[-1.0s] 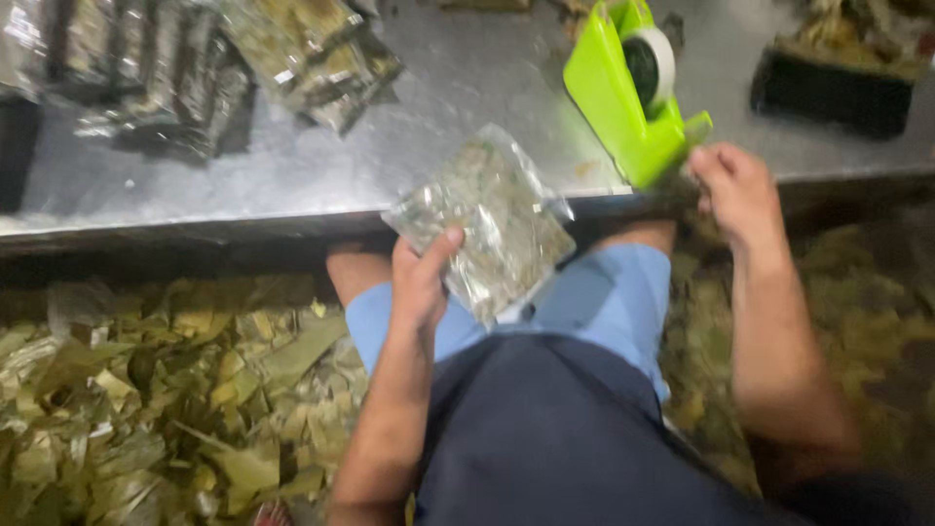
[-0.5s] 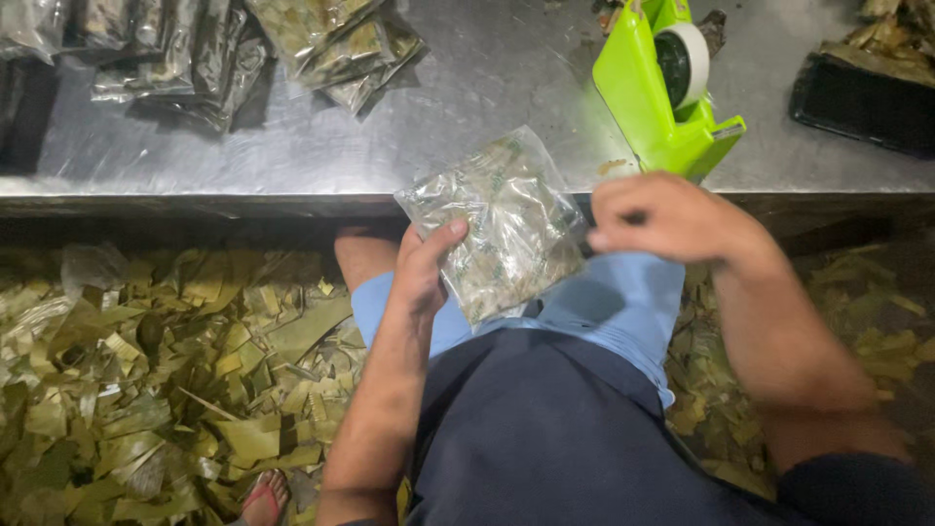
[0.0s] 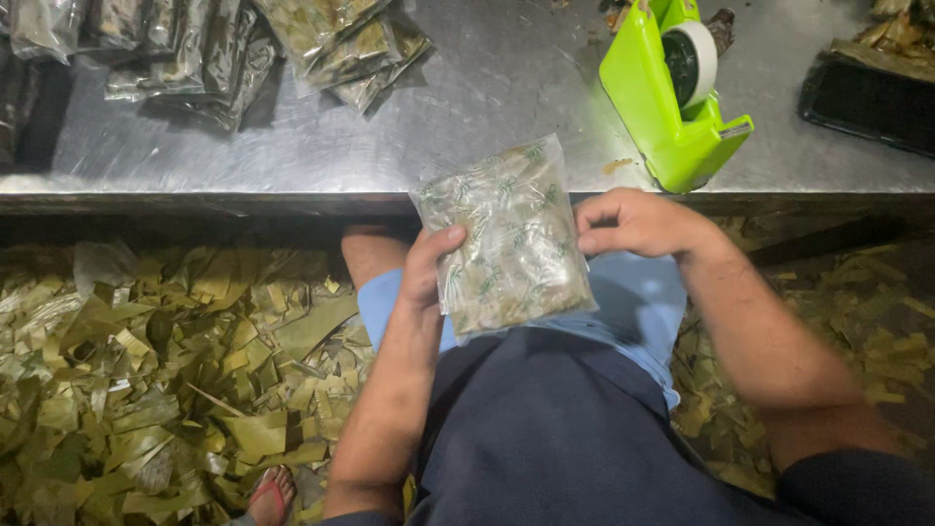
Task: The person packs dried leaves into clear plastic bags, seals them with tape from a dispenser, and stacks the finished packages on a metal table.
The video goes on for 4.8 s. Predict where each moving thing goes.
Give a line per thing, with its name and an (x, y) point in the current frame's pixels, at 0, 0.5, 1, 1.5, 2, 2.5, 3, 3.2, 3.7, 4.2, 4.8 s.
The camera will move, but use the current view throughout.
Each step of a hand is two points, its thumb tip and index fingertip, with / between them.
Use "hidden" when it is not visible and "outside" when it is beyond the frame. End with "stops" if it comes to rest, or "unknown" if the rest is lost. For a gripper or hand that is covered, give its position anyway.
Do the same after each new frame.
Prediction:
clear plastic bag of dried leaves: (504, 237) (537, 260) (533, 207) (538, 236) (527, 212) (515, 203) (539, 239) (561, 263) (332, 29) outside outside
left hand: (459, 231)/(482, 198) (486, 241)/(527, 224) (496, 248)/(507, 210) (516, 254)/(523, 232) (506, 239)/(511, 216) (512, 240)/(491, 210) (510, 258)/(516, 232) (526, 285)/(538, 259) (357, 88)/(327, 61) (351, 139)/(341, 124) (435, 308)/(426, 307)
right hand: (584, 250)/(590, 250) (586, 276)/(549, 240) (625, 219)/(587, 198) (766, 100)/(765, 100) (733, 185)/(731, 200) (585, 229)/(596, 246) (597, 288)/(588, 269) (607, 298)/(599, 269) (588, 282)/(588, 283) (567, 273)/(568, 272) (505, 291)/(510, 291)

